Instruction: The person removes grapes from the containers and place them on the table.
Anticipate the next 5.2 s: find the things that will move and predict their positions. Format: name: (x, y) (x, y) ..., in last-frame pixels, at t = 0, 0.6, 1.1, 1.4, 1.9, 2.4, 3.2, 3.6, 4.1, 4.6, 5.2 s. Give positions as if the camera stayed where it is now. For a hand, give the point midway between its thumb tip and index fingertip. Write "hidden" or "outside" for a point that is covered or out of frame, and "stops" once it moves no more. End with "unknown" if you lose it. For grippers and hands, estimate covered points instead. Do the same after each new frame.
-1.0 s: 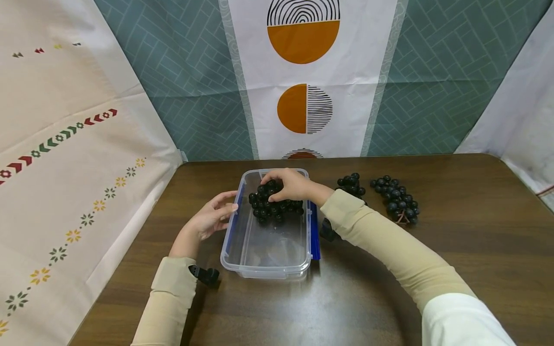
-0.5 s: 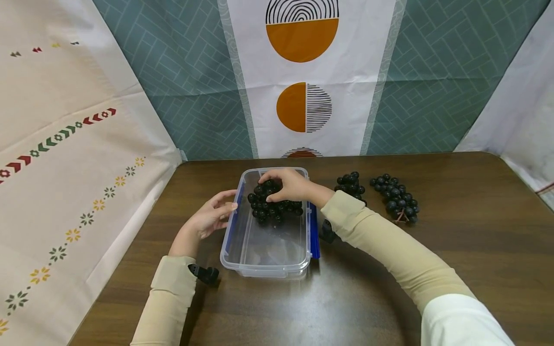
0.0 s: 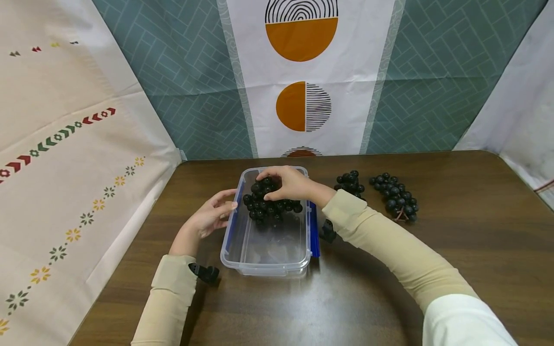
bunch of black grapes: (268, 202) (269, 201) (268, 199) (270, 197) (275, 194) (287, 191) (297, 190) (306, 191) (318, 192) (327, 197) (336, 203)
right hand: (258, 190) (258, 186) (260, 183) (261, 180) (265, 176) (277, 171) (289, 170) (299, 169) (311, 170) (323, 175) (332, 181)

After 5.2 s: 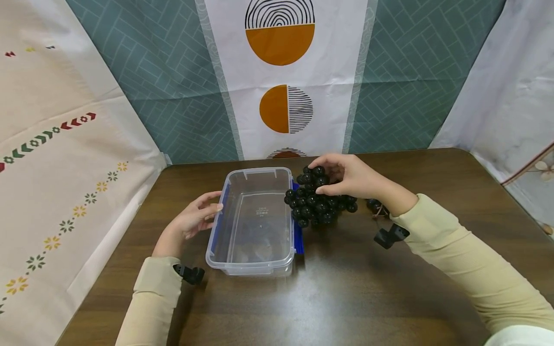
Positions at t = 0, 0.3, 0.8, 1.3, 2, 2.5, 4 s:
bunch of black grapes: (316, 201) (318, 202) (330, 203) (340, 209) (350, 221) (353, 229) (364, 237)
right hand: (312, 179) (315, 181) (327, 183) (339, 191) (347, 203) (351, 213) (363, 219)

